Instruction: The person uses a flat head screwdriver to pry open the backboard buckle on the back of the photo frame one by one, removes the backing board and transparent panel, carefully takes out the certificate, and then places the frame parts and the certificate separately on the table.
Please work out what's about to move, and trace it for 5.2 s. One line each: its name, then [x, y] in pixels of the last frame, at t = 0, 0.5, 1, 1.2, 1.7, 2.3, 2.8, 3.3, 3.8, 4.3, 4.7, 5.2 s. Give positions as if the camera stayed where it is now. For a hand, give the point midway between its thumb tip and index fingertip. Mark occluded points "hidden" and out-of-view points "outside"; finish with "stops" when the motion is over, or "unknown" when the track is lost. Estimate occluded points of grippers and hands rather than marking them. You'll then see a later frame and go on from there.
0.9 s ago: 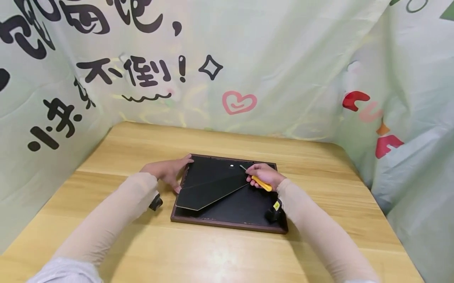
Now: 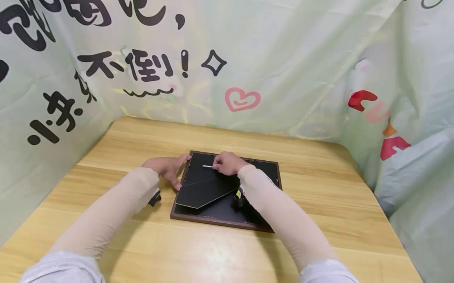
yellow-handled flat head screwdriver: [211, 167] [200, 168] [200, 167] [198, 167] [198, 167] [199, 167] [198, 167] [197, 167] [198, 167] [196, 166] [194, 165] [210, 167]
right hand: [218, 169] [206, 170] [206, 170] [205, 170] [206, 169] [206, 169] [206, 169] [205, 169] [204, 168] [204, 168] [200, 168] [203, 163]

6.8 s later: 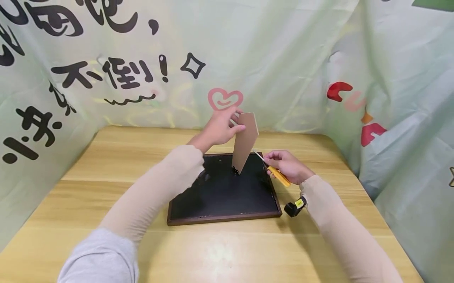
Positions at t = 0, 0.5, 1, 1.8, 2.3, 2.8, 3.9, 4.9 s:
yellow-handled flat head screwdriver: [275, 172] [262, 189] [225, 177] [214, 185] [205, 184] [203, 186] [199, 189] [198, 186]
left hand: [247, 121] [251, 120] [235, 123] [179, 175] [175, 182] stops
right hand: [268, 162] [251, 179] [216, 168] [204, 184] [194, 188] [192, 192] [189, 195] [192, 190]

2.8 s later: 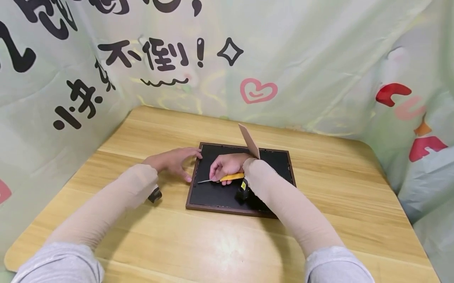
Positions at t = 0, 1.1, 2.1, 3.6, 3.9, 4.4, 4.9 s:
yellow-handled flat head screwdriver: [226, 178] [222, 180] [222, 178] [203, 182] [204, 182] [203, 182] [201, 179]

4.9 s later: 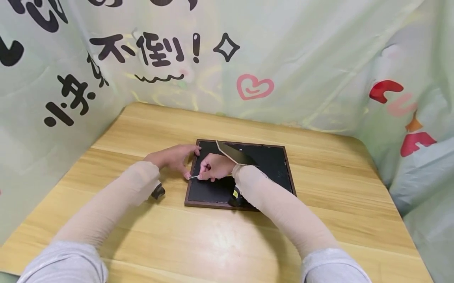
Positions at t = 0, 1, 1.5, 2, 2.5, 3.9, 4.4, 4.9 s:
yellow-handled flat head screwdriver: [198, 176] [266, 166] [281, 176] [305, 172] [320, 180] [321, 193] stops
left hand: [199, 165] [204, 171] [204, 166] [204, 167] [205, 168] [203, 169] [201, 164] [205, 149]
right hand: [203, 180] [249, 163] [262, 175] [289, 164] [312, 169] [315, 165] [291, 157] [245, 174]

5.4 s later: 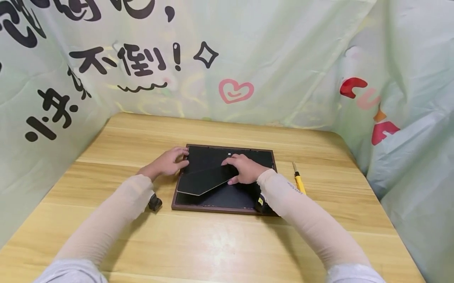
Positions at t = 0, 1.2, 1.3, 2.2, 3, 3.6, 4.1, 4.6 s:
yellow-handled flat head screwdriver: [299, 181] [299, 181] [299, 181] [299, 181] [299, 181] [299, 181] [298, 182] [303, 208]
black backing board with stand: [226, 179] [238, 172] [240, 169] [294, 142] [306, 145] [306, 144] [305, 144] [300, 147]
left hand: [191, 157] [189, 154] [188, 153] [188, 161] [182, 165] [269, 181] [303, 202] [310, 236]
right hand: [228, 174] [253, 145] [256, 142] [316, 117] [327, 125] [330, 124] [328, 123] [322, 127]

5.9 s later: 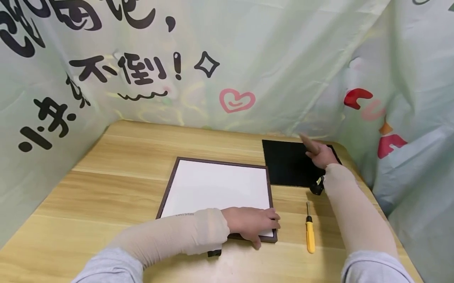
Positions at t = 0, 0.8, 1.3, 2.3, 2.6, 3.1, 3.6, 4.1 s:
left hand: [274, 241] [225, 202] [191, 196] [197, 214] [198, 214] [202, 211] [200, 213] [208, 201]
right hand: [310, 149] [305, 162] [279, 171] [258, 216] [258, 216] [253, 207] [249, 210] [230, 201]

